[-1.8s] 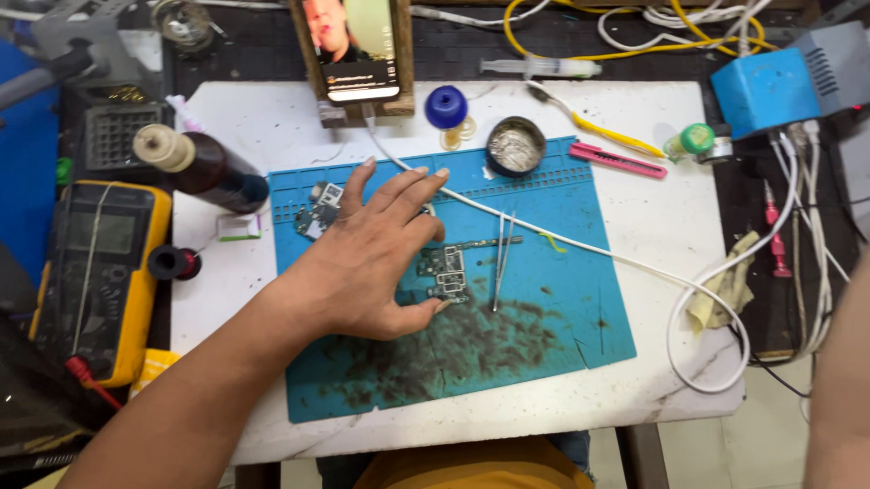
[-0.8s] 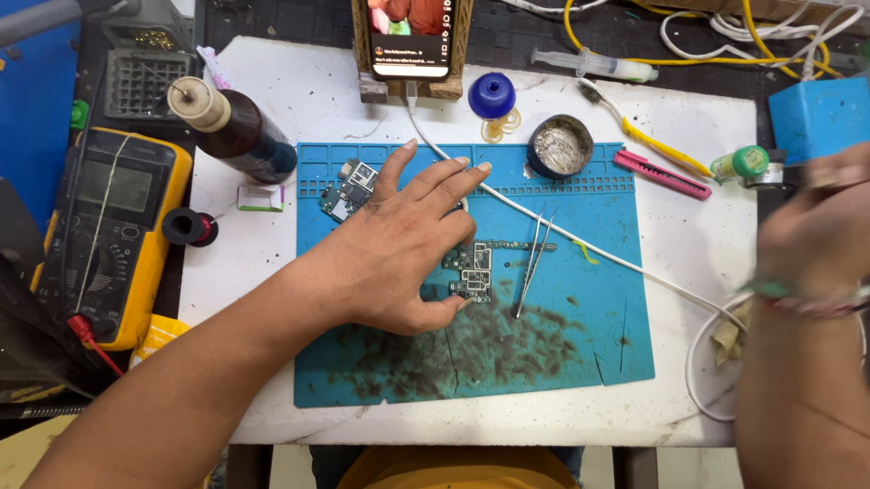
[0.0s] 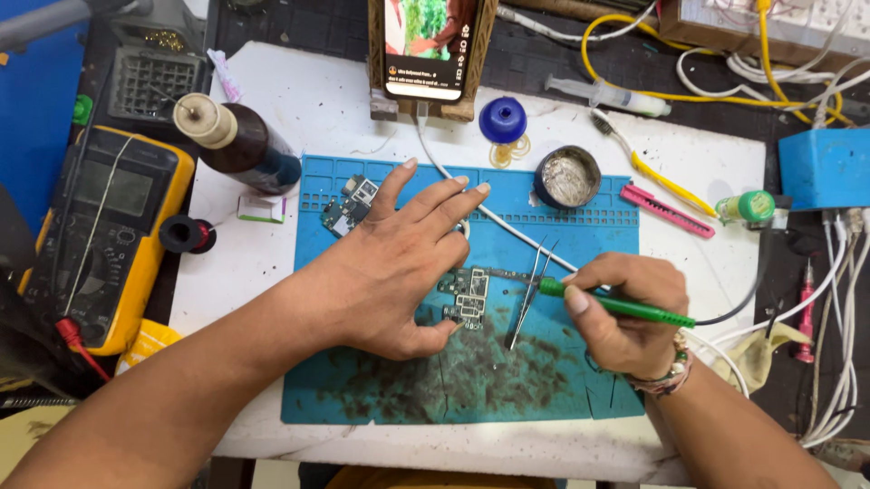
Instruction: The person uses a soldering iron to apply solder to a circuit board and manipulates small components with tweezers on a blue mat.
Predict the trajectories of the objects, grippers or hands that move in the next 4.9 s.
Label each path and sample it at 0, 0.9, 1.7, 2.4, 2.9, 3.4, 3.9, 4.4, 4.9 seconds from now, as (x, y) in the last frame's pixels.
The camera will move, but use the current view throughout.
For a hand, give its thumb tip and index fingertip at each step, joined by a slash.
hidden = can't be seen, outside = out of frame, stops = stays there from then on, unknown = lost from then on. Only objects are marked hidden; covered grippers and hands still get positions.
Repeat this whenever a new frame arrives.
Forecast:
green soldering iron: (593, 297) (580, 300) (578, 301) (580, 298) (609, 292) (575, 234) (702, 188) (655, 230) (610, 275)
metal tweezers: (529, 296) (529, 296) (529, 296) (529, 296) (529, 296) (534, 290) (615, 238) (610, 196) (610, 196)
right hand: (576, 288)/(579, 284) (556, 292)/(564, 291) (555, 291)/(562, 290) (555, 290)/(562, 287) (580, 272)/(577, 262) (520, 272)/(554, 222) (612, 206)/(672, 170) (631, 253)/(657, 213) (591, 266)/(581, 249)

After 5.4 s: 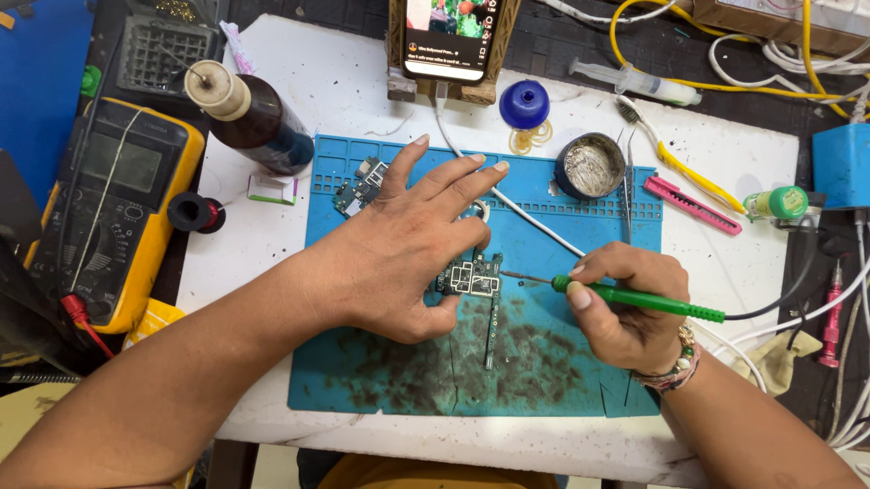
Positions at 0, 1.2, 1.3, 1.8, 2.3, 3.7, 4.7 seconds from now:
green soldering iron: (612, 295) (583, 303) (583, 305) (581, 305) (580, 307) (587, 313) (588, 313)
right hand: (578, 282)/(584, 275) (550, 299)/(558, 294) (549, 299)/(558, 295) (549, 300)/(557, 296) (549, 301)/(556, 297) stops

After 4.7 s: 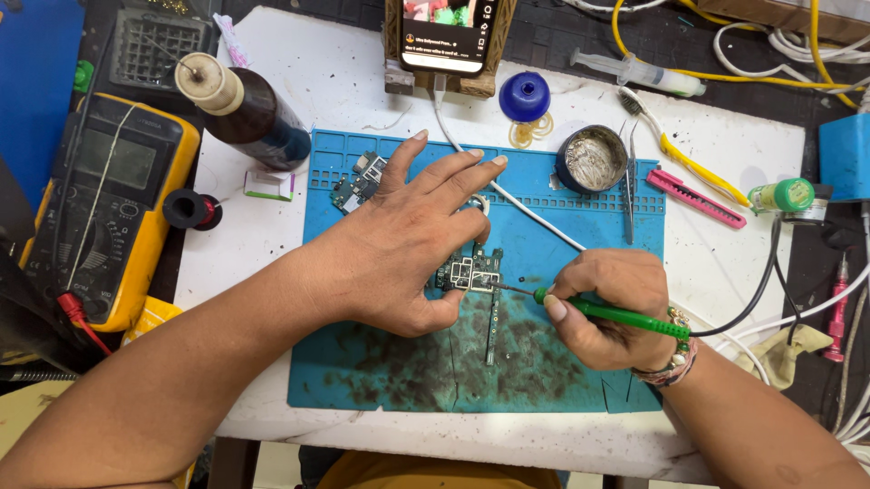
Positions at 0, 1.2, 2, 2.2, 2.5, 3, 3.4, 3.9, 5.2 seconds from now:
green soldering iron: (590, 308) (585, 307) (585, 308) (585, 309) (582, 313) (582, 309) (582, 313) (582, 312) (631, 305)
right hand: (556, 298)/(564, 296) (552, 296)/(561, 295) (550, 298)/(559, 297) (550, 298)/(559, 297) (548, 301)/(557, 300) (551, 299)/(557, 297) (549, 299)/(558, 298) (550, 300)/(558, 298) (595, 296)/(602, 295)

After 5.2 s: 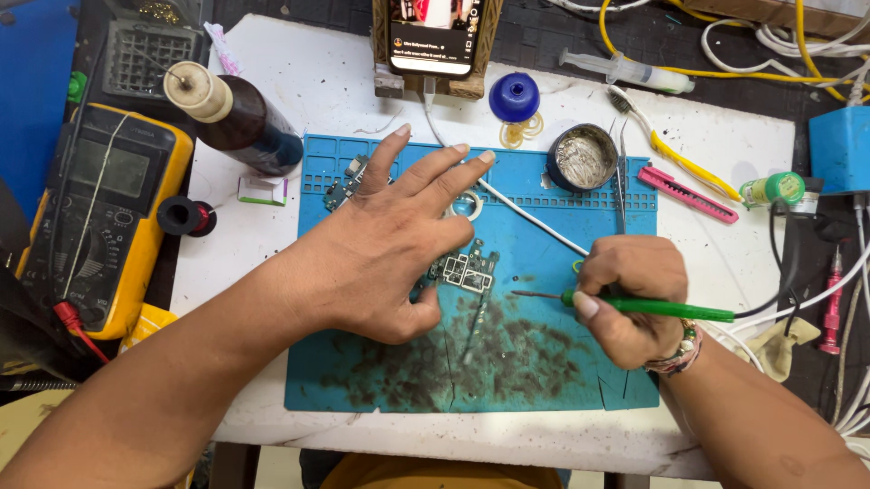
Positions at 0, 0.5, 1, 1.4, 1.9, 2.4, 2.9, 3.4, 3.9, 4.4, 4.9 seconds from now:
green soldering iron: (623, 303) (615, 299) (603, 287) (599, 290) (564, 317) stops
left hand: (420, 298)/(440, 251) (446, 315)/(456, 237) (431, 311)/(465, 234) (436, 309)/(454, 227) stops
right hand: (587, 294)/(594, 293) (585, 285)/(595, 286) (573, 267)/(582, 273) (573, 274)/(572, 267) (532, 309)/(535, 299) stops

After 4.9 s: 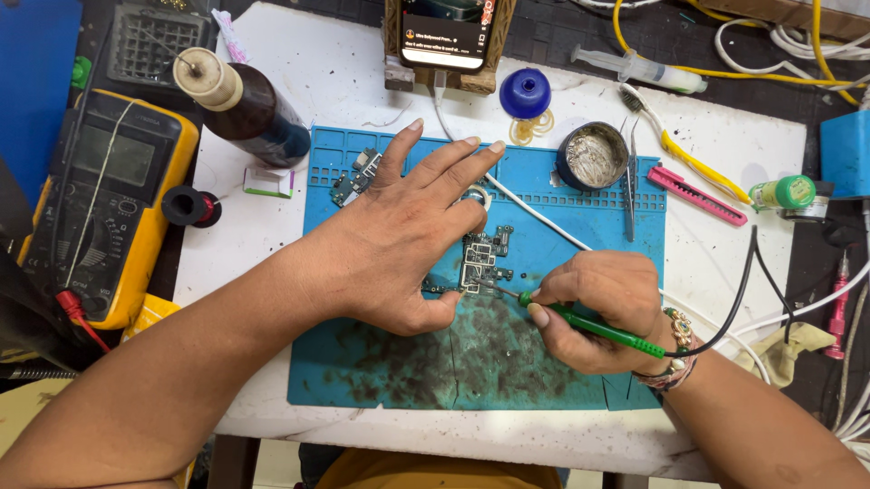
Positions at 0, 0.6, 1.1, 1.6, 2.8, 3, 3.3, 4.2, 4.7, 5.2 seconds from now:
green soldering iron: (571, 318) (570, 320) (575, 317) (632, 246) (581, 296) (579, 296) (578, 296) (595, 298) stops
right hand: (542, 306)/(546, 300) (539, 307)/(543, 301) (546, 305)/(552, 301) (606, 237)/(608, 220) (545, 300)/(546, 286) (543, 300)/(543, 285) (542, 301)/(543, 287) (559, 299)/(561, 287) stops

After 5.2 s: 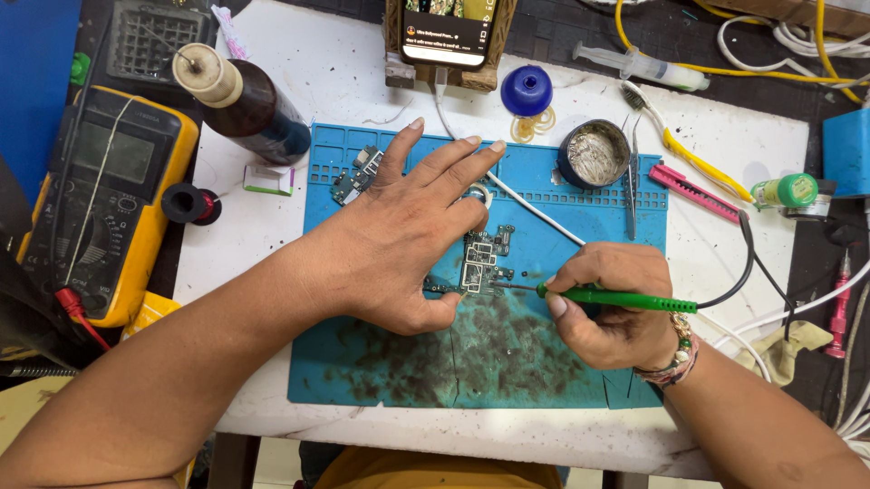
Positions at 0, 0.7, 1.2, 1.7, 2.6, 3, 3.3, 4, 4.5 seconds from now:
green soldering iron: (593, 296) (601, 296) (598, 293) (596, 294) (593, 299) (592, 295) (600, 294) (607, 293) (641, 294)
right hand: (558, 298)/(560, 286) (563, 295)/(565, 285) (561, 295)/(562, 284) (559, 297)/(561, 286) (558, 298)/(560, 289) (557, 299)/(559, 288) (562, 293)/(564, 282) (564, 288)/(572, 278) (595, 283)/(601, 276)

